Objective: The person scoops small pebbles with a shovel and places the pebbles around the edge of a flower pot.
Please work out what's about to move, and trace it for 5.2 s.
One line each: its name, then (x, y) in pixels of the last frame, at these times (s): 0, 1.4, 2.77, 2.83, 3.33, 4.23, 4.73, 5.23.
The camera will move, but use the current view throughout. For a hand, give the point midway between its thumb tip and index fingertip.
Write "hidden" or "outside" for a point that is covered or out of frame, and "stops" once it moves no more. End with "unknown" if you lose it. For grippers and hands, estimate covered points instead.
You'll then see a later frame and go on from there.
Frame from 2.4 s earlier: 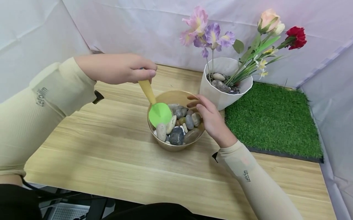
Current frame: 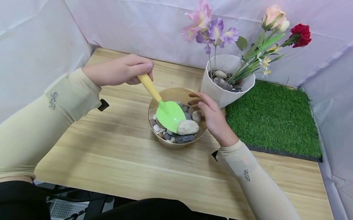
green shovel with yellow handle: (162, 104) (195, 57) (163, 78) (163, 82) (179, 95) (153, 97) (149, 95) (157, 80)
large cream oval pebble: (188, 127) (225, 65) (235, 83) stops
light grey oval pebble: hidden (172, 105) (172, 105) (172, 105) (172, 108) (171, 114) (176, 117) (191, 95)
left hand: (150, 74) (172, 33) (147, 51) (151, 63) (172, 102) (142, 66) (133, 65) (134, 55)

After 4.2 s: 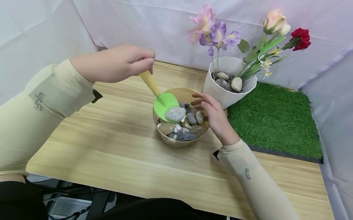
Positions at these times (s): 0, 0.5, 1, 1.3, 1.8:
green shovel with yellow handle: (160, 97) (155, 95) (163, 81) (186, 62) hidden
light grey oval pebble: (175, 114) (180, 117) (194, 95) (220, 73) hidden
left hand: (150, 67) (140, 66) (141, 57) (165, 39) unknown

